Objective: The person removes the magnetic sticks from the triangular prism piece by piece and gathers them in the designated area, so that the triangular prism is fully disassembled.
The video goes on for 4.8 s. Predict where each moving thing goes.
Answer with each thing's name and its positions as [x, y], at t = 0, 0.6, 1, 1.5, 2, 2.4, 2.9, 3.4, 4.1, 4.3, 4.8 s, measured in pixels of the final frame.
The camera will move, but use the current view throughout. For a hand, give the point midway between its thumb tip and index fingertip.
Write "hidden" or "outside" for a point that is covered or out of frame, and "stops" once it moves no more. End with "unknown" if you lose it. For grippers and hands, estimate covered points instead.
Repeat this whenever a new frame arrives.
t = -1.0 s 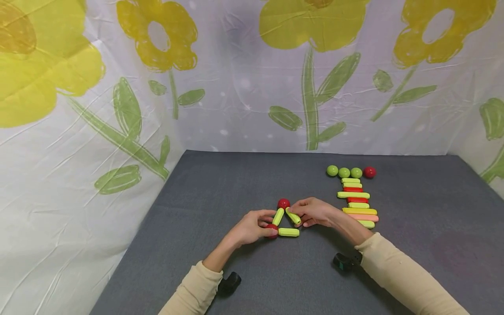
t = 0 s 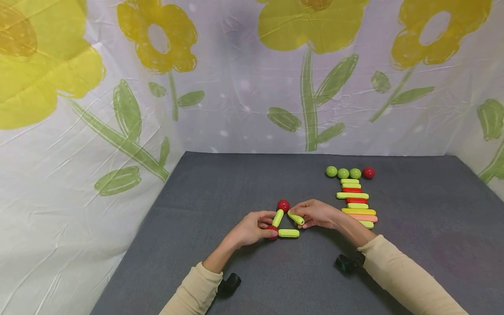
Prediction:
short lime-green magnetic stick: [296, 217] [310, 216] [322, 216] [339, 216] [350, 220] [357, 227] [361, 231] stops
right hand: [285, 211] [299, 209] [314, 209] [333, 209] [345, 214] [351, 222] [358, 231] [362, 231] [366, 221] [357, 216] [332, 215]

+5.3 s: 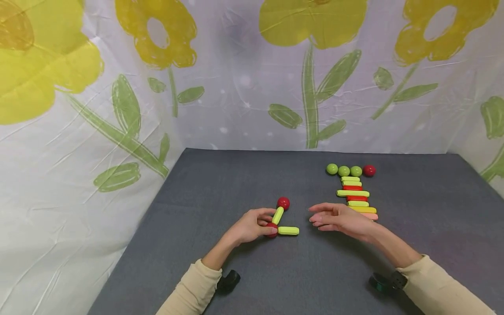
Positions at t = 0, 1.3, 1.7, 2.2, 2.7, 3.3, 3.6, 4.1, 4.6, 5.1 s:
short lime-green magnetic stick: [288, 231] [288, 230] [288, 230] [288, 231] [289, 231] [290, 231] [295, 224] [306, 217] [314, 223] [331, 228]
right hand: [307, 213] [276, 229] [276, 230] [275, 230] [276, 230] [278, 227] [283, 221] [295, 214] [306, 217] [322, 221]

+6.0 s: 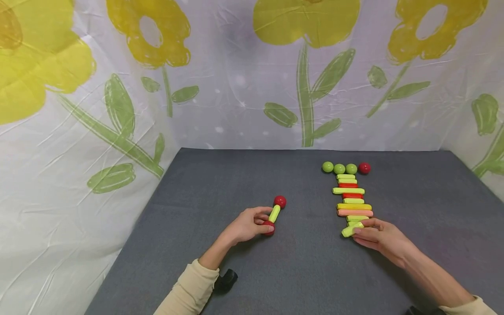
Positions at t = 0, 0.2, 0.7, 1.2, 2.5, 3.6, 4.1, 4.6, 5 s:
short lime-green magnetic stick: [352, 229] [355, 231] [361, 232] [362, 232] hidden [361, 234] stops
right hand: [348, 225] [351, 227] [357, 231] [362, 230] [319, 219] [281, 198] [279, 197] stops

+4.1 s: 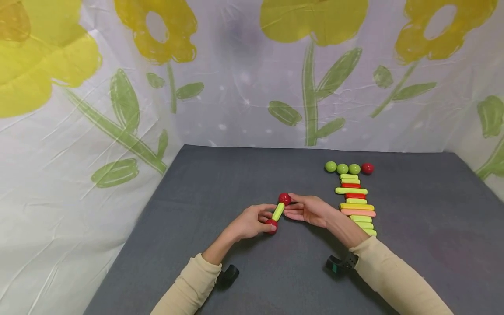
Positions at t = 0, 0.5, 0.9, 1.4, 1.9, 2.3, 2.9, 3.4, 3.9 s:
red magnetic ball: [284, 199] [286, 200] [286, 200] [290, 197] [304, 183] [322, 175] [356, 165] [371, 164] [381, 164]
right hand: [281, 195] [280, 196] [279, 195] [284, 191] [299, 179] [318, 170] [348, 161] [365, 159] [371, 158]

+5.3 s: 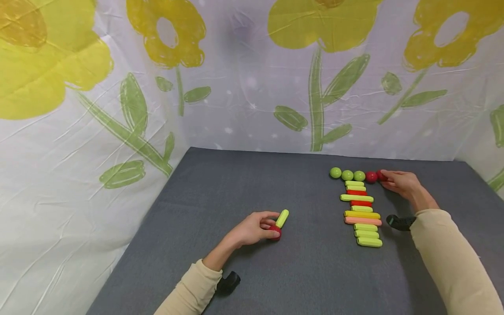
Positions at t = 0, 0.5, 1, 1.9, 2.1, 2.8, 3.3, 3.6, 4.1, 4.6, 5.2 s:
short lime-green magnetic stick: [282, 219] [282, 219] [282, 219] [282, 218] [282, 219] [283, 219] [283, 218] [286, 221] [286, 218] [285, 217] [296, 218]
right hand: [375, 171] [376, 173] [378, 175] [383, 174] [389, 167] [365, 168] [322, 188] [299, 206] [283, 217] [279, 215] [290, 214]

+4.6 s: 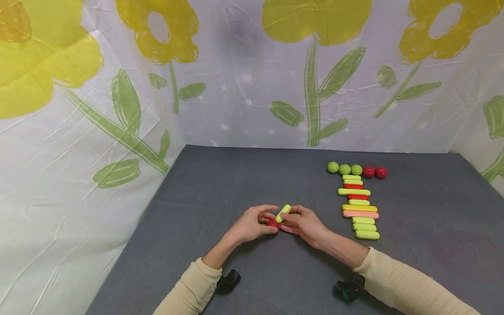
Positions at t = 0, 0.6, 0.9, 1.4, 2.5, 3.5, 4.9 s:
short lime-green magnetic stick: [283, 214] [294, 214] [309, 216] [337, 219] [365, 241] stops
red magnetic ball: [273, 226] [272, 227] [273, 227] [273, 226] [273, 227] [276, 227] [309, 174]
left hand: [272, 218] [273, 221] [272, 221] [272, 221] [273, 220] [276, 220] [306, 169]
right hand: [276, 212] [287, 210] [303, 211] [332, 211] [359, 238] [366, 242] [370, 235]

